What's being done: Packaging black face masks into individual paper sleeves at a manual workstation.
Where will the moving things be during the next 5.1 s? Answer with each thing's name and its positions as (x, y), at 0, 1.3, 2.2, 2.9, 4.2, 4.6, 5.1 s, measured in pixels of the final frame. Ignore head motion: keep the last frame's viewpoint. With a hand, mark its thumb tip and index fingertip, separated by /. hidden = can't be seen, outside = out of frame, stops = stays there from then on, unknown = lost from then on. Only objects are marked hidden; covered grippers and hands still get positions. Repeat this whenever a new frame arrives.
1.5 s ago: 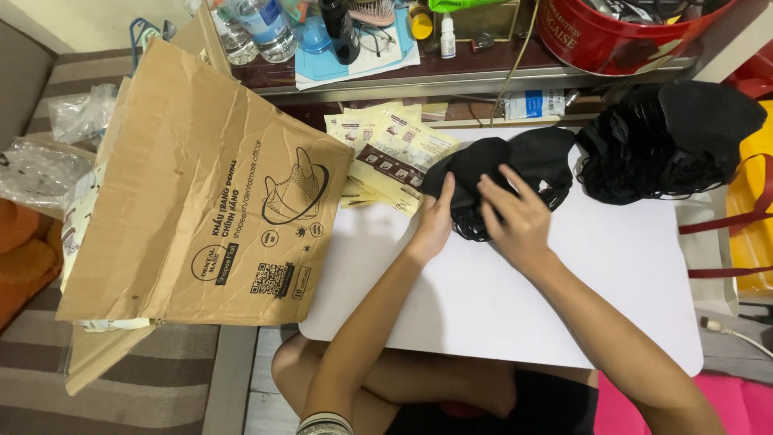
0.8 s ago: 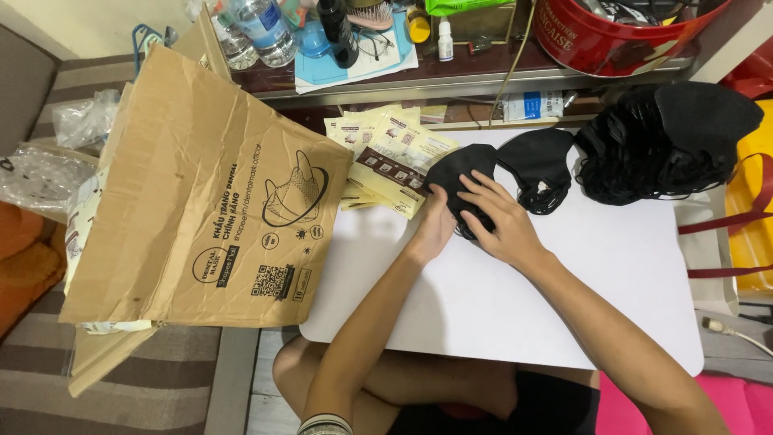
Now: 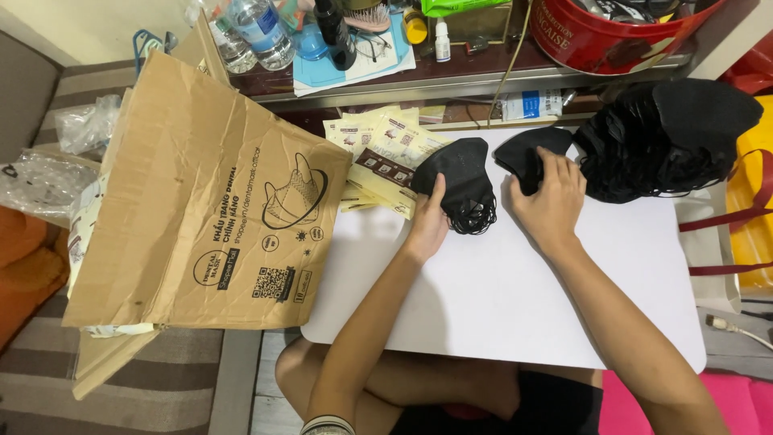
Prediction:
black face mask: (530, 152) (463, 171) (456, 170) (456, 171) hidden hidden hidden
black face mask: hidden (531, 155) (531, 155) (524, 151) (466, 166) stops
left hand: (444, 164)/(442, 168) (453, 181)/(450, 171) (445, 177)/(449, 168) (442, 176)/(444, 187) (454, 189)/(453, 185) (451, 188)/(451, 173) (446, 177)/(448, 168)
right hand: (513, 179)/(535, 150) (471, 200)/(461, 193) (458, 220)/(454, 197) (509, 180)/(523, 162) (474, 200)/(464, 192) (464, 205)/(457, 192) (464, 219)/(458, 196)

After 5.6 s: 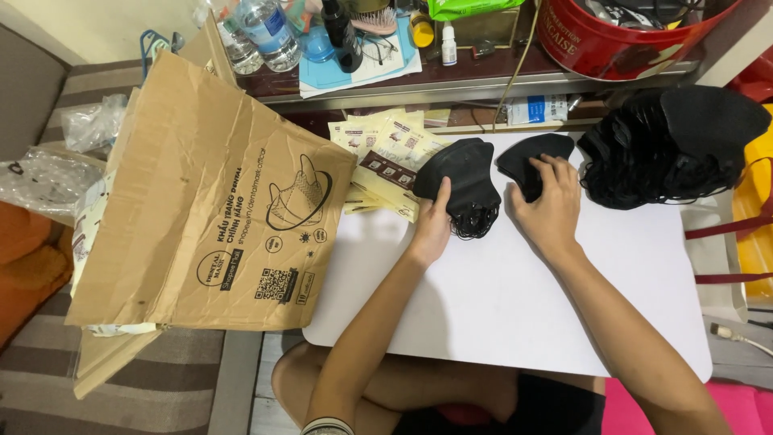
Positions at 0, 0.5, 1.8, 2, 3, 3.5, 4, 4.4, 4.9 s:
black face mask: (533, 157) (532, 157) (469, 172) (467, 172) (461, 173) (460, 175) (460, 174) (463, 174) hidden
black face mask: hidden hidden (536, 161) (536, 161) (531, 157) (531, 158) (530, 154) (529, 156) (470, 173)
left hand: (449, 174)/(451, 174) (446, 178)/(446, 174) (453, 191)/(457, 178) (448, 189)/(454, 174) (452, 167)/(447, 180) (452, 171)/(446, 187) (452, 168)/(445, 180) (451, 176)/(446, 189) (458, 196)/(461, 188)
right hand: (512, 187)/(529, 163) (536, 175)/(533, 169) (470, 209)/(459, 199) (467, 213)/(457, 199) (518, 182)/(530, 168) (523, 181)/(530, 165) (527, 179)/(527, 170) (535, 163)/(535, 155) (464, 209)/(467, 193)

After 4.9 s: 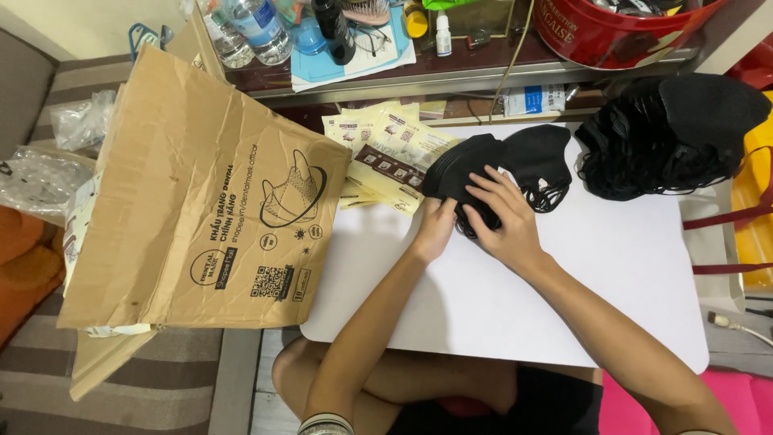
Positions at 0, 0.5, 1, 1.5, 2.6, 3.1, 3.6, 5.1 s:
black face mask: (469, 168) (462, 166) (457, 163) (452, 162) (458, 164) hidden hidden hidden
black face mask: (537, 152) (537, 152) (537, 152) (537, 152) (529, 150) (466, 168) (464, 166) (457, 166)
left hand: (457, 191)/(460, 183) (426, 179)/(456, 165) (442, 169)/(443, 167) (436, 166)/(439, 160) (441, 169)/(439, 171) (449, 182)/(446, 169) (436, 193)/(446, 186) (443, 164)/(441, 171)
right hand: (464, 205)/(466, 189) (453, 218)/(454, 188) (456, 226)/(459, 212) (508, 173)/(516, 159) (538, 168)/(534, 164) (472, 203)/(463, 196) (465, 204)/(458, 188) (526, 168)/(530, 162)

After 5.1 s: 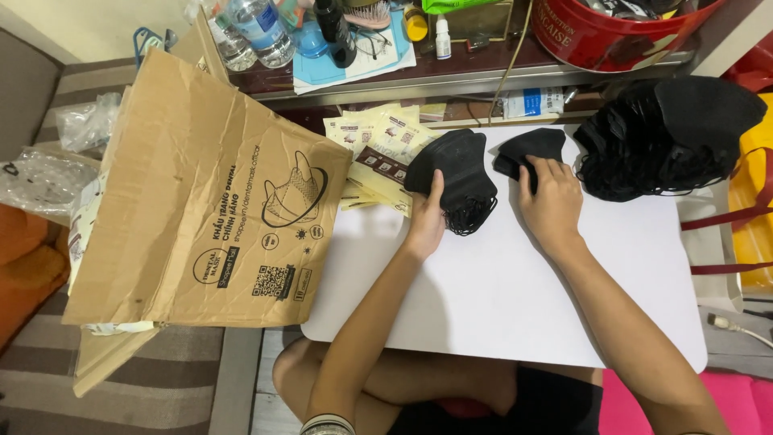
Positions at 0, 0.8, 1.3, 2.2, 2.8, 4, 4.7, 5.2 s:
black face mask: (529, 151) (522, 156) (464, 170) (461, 170) (453, 167) (453, 168) (457, 168) hidden
black face mask: hidden hidden (530, 161) (530, 161) (522, 156) (523, 156) (534, 149) (466, 169)
left hand: (442, 165)/(440, 171) (444, 173)/(439, 182) (458, 185)/(456, 177) (445, 193)/(447, 181) (450, 171)/(444, 178) (448, 165)/(444, 169) (445, 177)/(443, 172) (455, 191)/(453, 178)
right hand: (524, 169)/(528, 162) (533, 162)/(528, 158) (469, 206)/(462, 199) (462, 211)/(457, 189) (505, 176)/(503, 160) (516, 173)/(521, 170) (538, 164)/(535, 157) (470, 200)/(464, 193)

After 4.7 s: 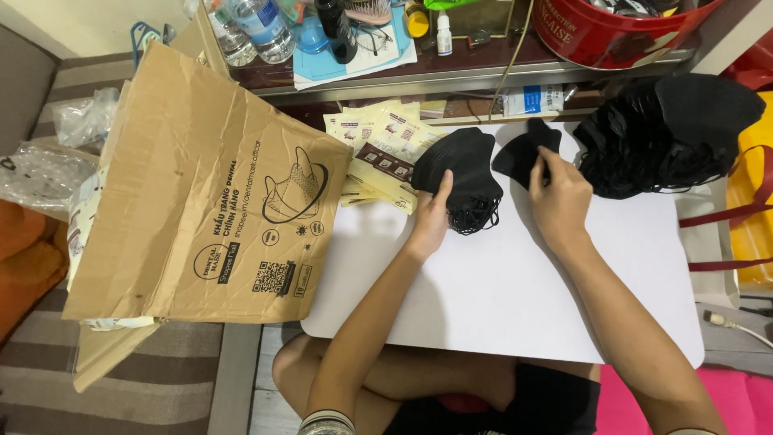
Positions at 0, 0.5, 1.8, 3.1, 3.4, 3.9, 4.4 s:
black face mask: (539, 145) (470, 164) (452, 161) (449, 160) (449, 161) (456, 162) hidden
black face mask: hidden (533, 155) (533, 155) (524, 151) (523, 153) (523, 155) (475, 169)
left hand: (448, 172)/(447, 168) (458, 187)/(456, 174) (441, 172)/(440, 168) (435, 161)/(424, 160) (436, 161)/(430, 161) (442, 172)/(439, 171) (458, 182)/(456, 168)
right hand: (542, 160)/(540, 153) (474, 196)/(469, 188) (485, 195)/(473, 170) (514, 178)/(523, 169) (512, 175)/(520, 171) (520, 157)/(524, 162) (467, 201)/(466, 201)

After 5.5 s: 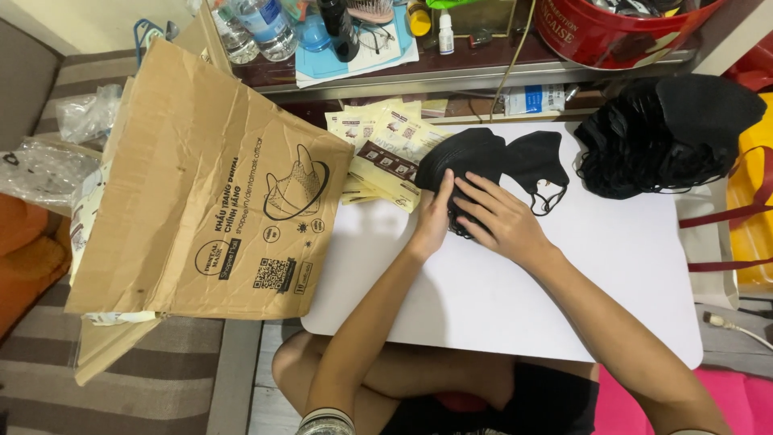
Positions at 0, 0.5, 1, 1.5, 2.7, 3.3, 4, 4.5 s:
stack of black face masks: (463, 169) (458, 170) (460, 169) (458, 167) (461, 168) (491, 180) (488, 195) (489, 197)
black face mask: (535, 158) (527, 155) (530, 151) (547, 152) (467, 158) hidden hidden hidden
left hand: (445, 171)/(451, 162) (441, 163)/(436, 174) (442, 159)/(437, 168) (442, 168)/(436, 177) (456, 172)/(444, 165) (480, 190)/(461, 163) (484, 199)/(477, 174) (483, 200)/(472, 174)
right hand: (460, 213)/(459, 202) (510, 175)/(522, 156) (526, 176)/(522, 159) (551, 156)/(551, 147) (465, 215)/(459, 187) (499, 186)/(505, 173) (476, 205)/(496, 152) (480, 202)/(493, 179)

